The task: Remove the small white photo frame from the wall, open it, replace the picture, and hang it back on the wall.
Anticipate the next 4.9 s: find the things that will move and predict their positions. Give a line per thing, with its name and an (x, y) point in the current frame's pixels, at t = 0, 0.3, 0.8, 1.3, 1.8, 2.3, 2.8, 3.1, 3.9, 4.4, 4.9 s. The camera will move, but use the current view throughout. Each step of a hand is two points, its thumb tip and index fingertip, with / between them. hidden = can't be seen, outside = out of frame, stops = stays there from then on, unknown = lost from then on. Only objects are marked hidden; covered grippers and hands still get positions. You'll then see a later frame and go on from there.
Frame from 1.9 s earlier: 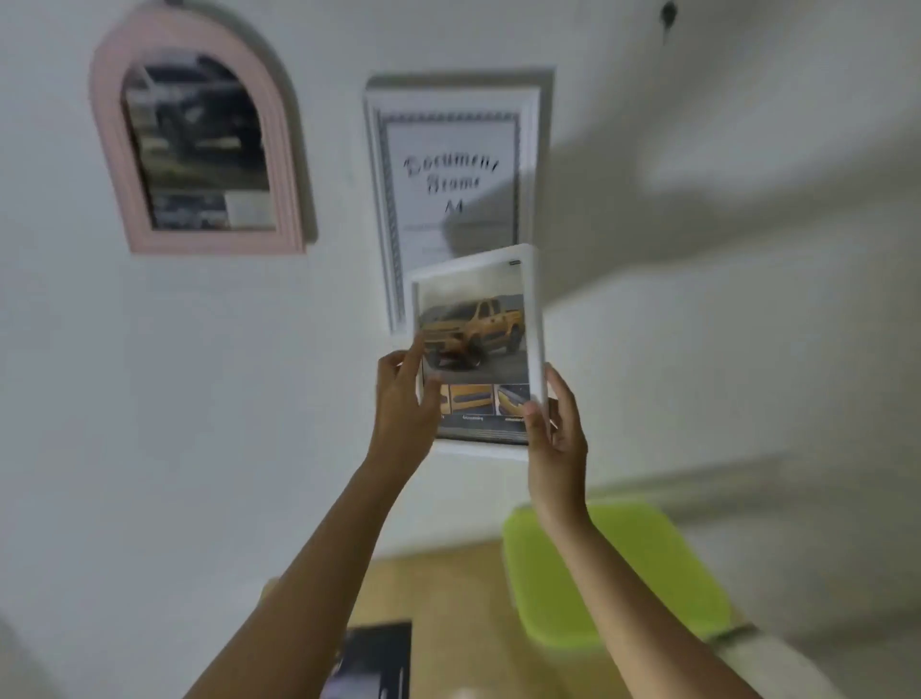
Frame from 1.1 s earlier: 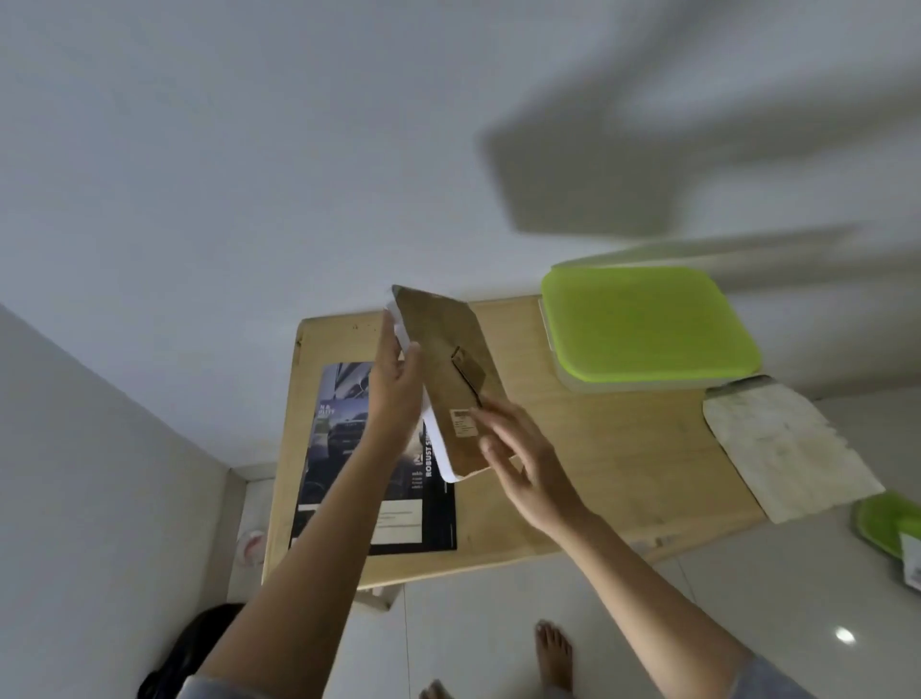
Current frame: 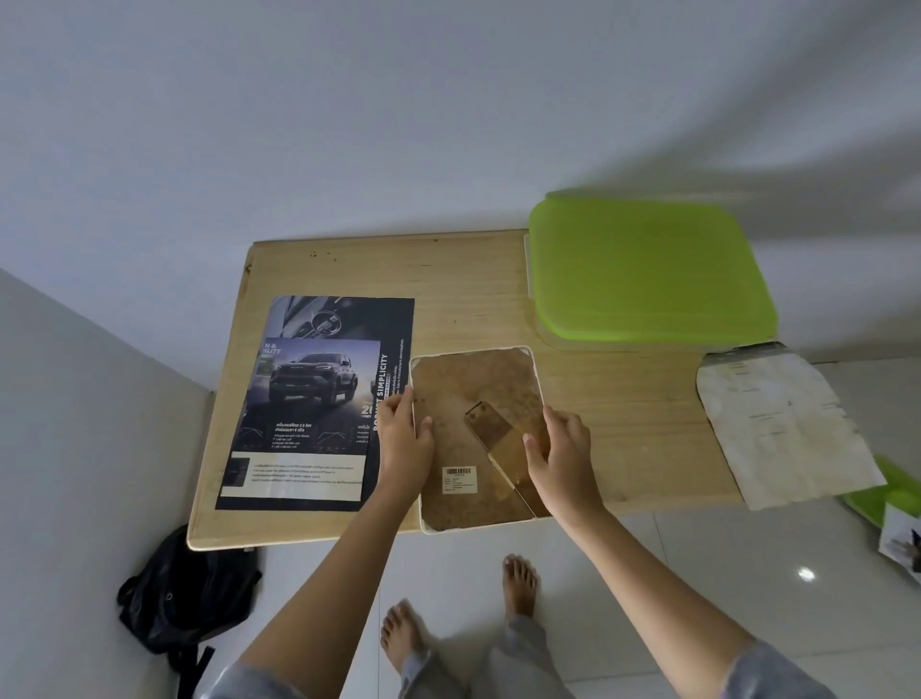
brown backing board: (479, 438) (483, 435) (484, 440) (484, 439) (489, 442) (490, 442) (546, 451) (617, 446) (621, 443) (637, 446) (634, 446)
left hand: (429, 412)/(410, 384) (468, 459)/(418, 405) (474, 541)/(408, 421) (472, 541)/(404, 421) (472, 543)/(407, 422) (469, 545)/(409, 423) (469, 539)/(408, 422) (470, 539)/(411, 423) (484, 536)/(417, 425) (477, 532)/(415, 426) (471, 519)/(413, 431)
right hand: (530, 432)/(545, 401) (520, 394)/(530, 365) (517, 364)/(520, 356) (538, 365)/(521, 348) (544, 397)/(532, 356) (543, 410)/(537, 365) (596, 405)/(587, 372) (682, 421)/(675, 391) (573, 425)/(586, 386) (577, 436)/(584, 397) (487, 481)/(525, 432)

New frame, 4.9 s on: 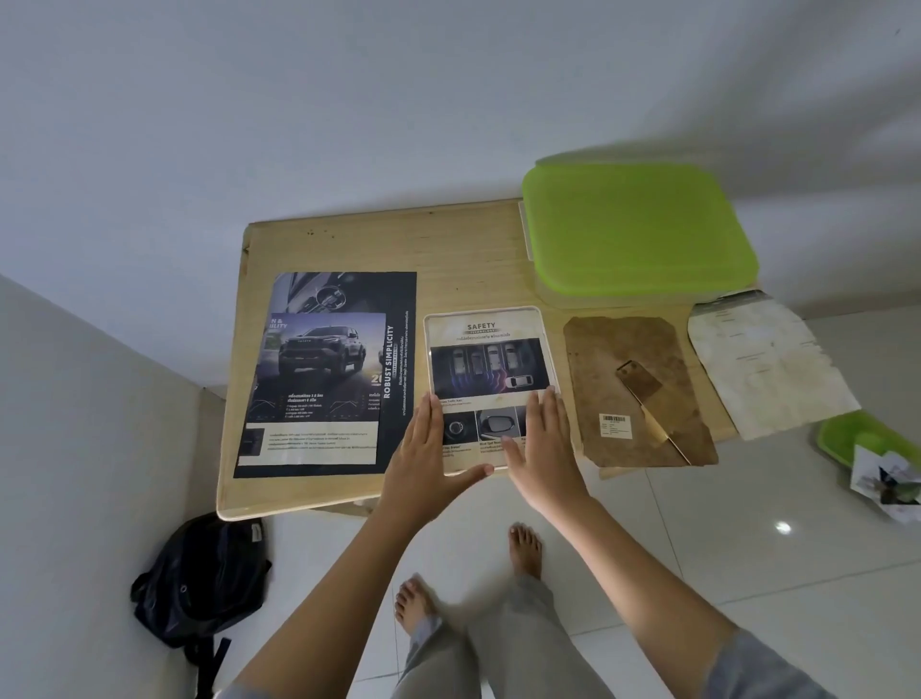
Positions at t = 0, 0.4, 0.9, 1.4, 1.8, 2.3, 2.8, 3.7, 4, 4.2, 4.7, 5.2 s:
yellow truck picture with safety page on reverse: (492, 389) (492, 388) (492, 387) (491, 385) (487, 384) (487, 381) (503, 374) (706, 363) (707, 364) (719, 359) (719, 358) (743, 360)
left hand: (494, 463)/(431, 388) (479, 468)/(430, 389) (478, 470)/(431, 390) (479, 468)/(431, 390) (477, 468)/(429, 389) (477, 468)/(427, 391) (479, 463)/(424, 410) (477, 465)/(436, 421) (471, 464)/(432, 423) (472, 465)/(432, 422) (476, 463)/(434, 423) (401, 434)/(365, 400)
right hand: (504, 430)/(536, 383) (485, 422)/(536, 378) (485, 427)/(524, 382) (495, 417)/(510, 397) (501, 415)/(500, 405) (508, 410)/(537, 371) (550, 421)/(567, 365) (798, 404)/(819, 378) (710, 402)/(722, 377) (729, 407)/(743, 381) (725, 411)/(731, 384) (578, 369)/(575, 344)

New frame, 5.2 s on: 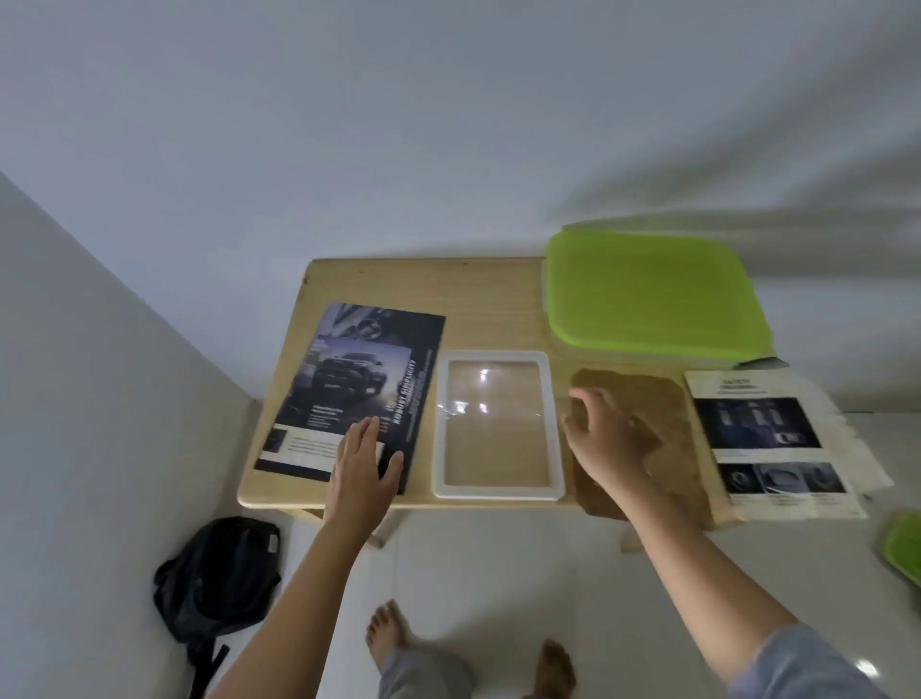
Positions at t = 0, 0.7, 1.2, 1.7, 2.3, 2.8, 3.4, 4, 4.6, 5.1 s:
dark truck picture with car interior on reverse: (340, 404) (340, 407) (338, 406) (349, 365) (423, 332) (440, 371) (492, 428) (492, 424) (482, 425) (479, 427)
left hand: (398, 450)/(373, 415) (324, 454)/(307, 413) (319, 454)/(306, 416) (340, 409)/(350, 371) (370, 367)/(379, 351) (360, 400)/(366, 385) (447, 466)/(432, 441) (458, 455)/(433, 416) (462, 443)/(440, 411) (614, 467)/(587, 420)
right hand: (569, 413)/(570, 389) (372, 364)/(397, 335) (373, 366)/(395, 336) (384, 337)/(409, 305) (443, 308)/(460, 287) (482, 400)/(490, 379) (539, 446)/(549, 411) (523, 448)/(542, 415) (549, 443)/(560, 405) (666, 469)/(688, 438)

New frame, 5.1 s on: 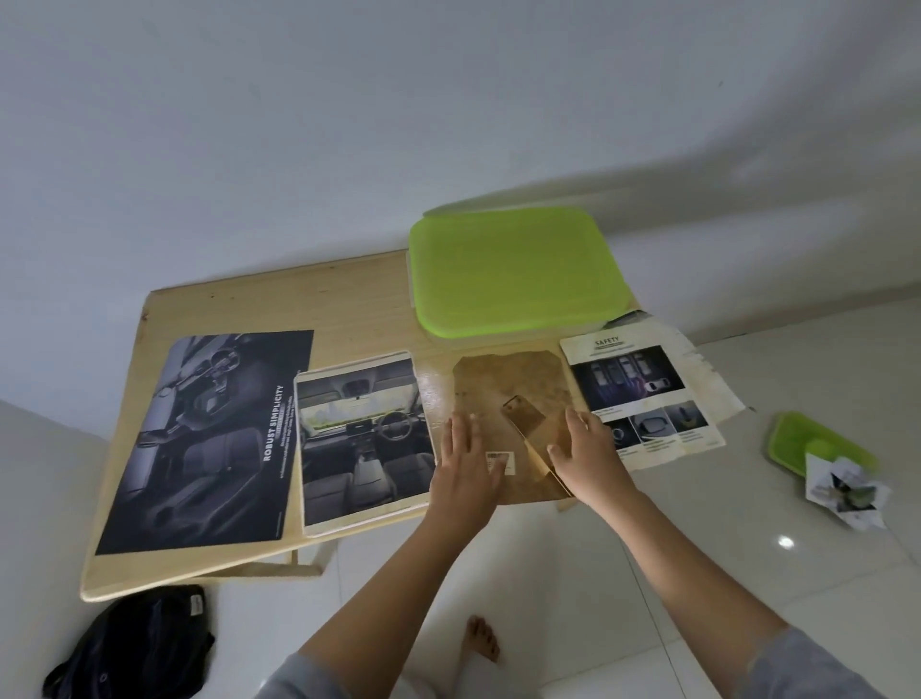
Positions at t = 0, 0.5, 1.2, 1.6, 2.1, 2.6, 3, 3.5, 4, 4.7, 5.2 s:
brown backing board: (517, 427) (513, 427) (516, 433) (401, 440) (371, 441) (371, 439) stops
left hand: (500, 451)/(471, 409) (501, 447)/(462, 409) (481, 443)/(451, 398) (366, 458)/(323, 430) (330, 458)/(292, 431) (334, 457)/(295, 427) (334, 455)/(295, 423) (338, 450)/(304, 416) (334, 452)/(298, 421) (359, 496)/(301, 436) (358, 495)/(298, 436)
right hand: (550, 441)/(568, 404) (542, 438)/(573, 405) (537, 455)/(576, 408) (425, 445)/(454, 398) (386, 442)/(419, 399) (388, 442)/(420, 397) (388, 442)/(412, 393) (386, 441)/(407, 392) (385, 440)/(406, 393) (400, 479)/(425, 406) (400, 477)/(421, 403)

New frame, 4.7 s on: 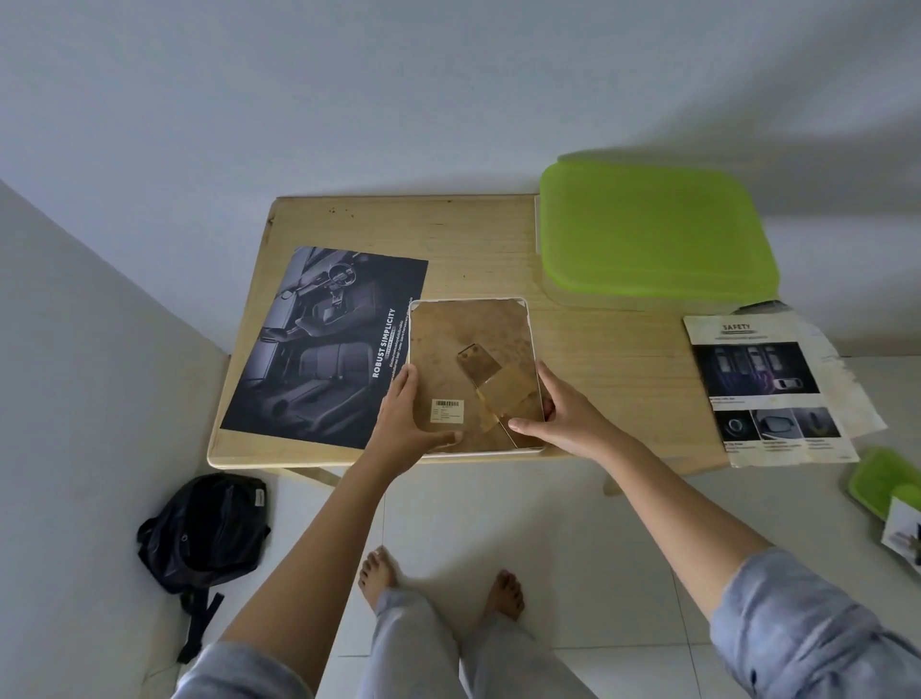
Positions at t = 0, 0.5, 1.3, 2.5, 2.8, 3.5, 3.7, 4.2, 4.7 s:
small white photo frame: (473, 376) (472, 374) (468, 373) (453, 339) (441, 328) (414, 316) (411, 320) (435, 205) outside
brown backing board: (473, 376) (472, 374) (468, 373) (453, 339) (443, 338) (430, 349) hidden hidden hidden
left hand: (463, 431)/(411, 363) (460, 430)/(408, 363) (438, 432)/(405, 379) (428, 386)/(399, 359) (436, 247)/(394, 224) (405, 282)/(352, 254) (400, 291)/(353, 264) (358, 195)/(328, 155) outside
right hand: (506, 423)/(535, 358) (506, 421)/(532, 355) (509, 420)/(530, 357) (502, 360)/(512, 321) (478, 348)/(477, 301) (451, 370)/(436, 326) (444, 382)/(434, 332) (471, 292)/(446, 257) outside

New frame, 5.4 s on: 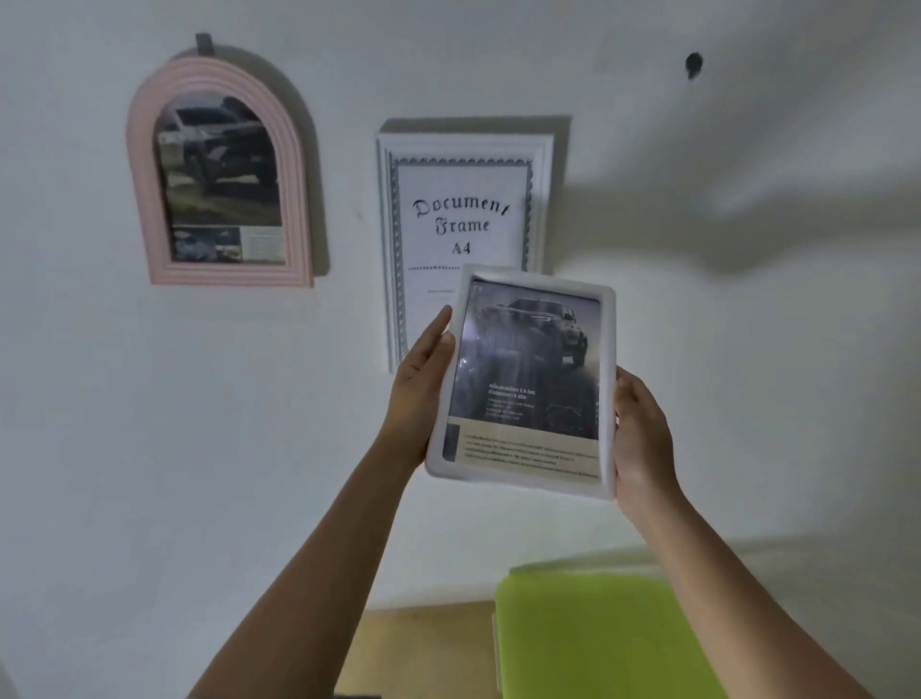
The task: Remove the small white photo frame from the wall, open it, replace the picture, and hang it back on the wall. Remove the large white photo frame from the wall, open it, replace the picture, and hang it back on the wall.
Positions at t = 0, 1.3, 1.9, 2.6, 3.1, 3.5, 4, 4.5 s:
small white photo frame: (525, 380) (682, 170) stops
dark truck picture with car interior on reverse: (525, 380) (682, 170) stops
left hand: (451, 339)/(454, 311) (628, 242)/(623, 204) (627, 241)/(620, 204) (622, 244)/(611, 224) (620, 244)/(616, 222) (618, 242)/(612, 221) (571, 201)/(561, 179) (409, 300)/(372, 262)
right hand: (621, 382)/(595, 368) (751, 153)/(740, 144) (746, 167)/(737, 159) (733, 194)/(732, 178) (730, 215)/(732, 201) (735, 218)/(738, 203) (694, 179)/(698, 159) (539, 306)/(553, 277)

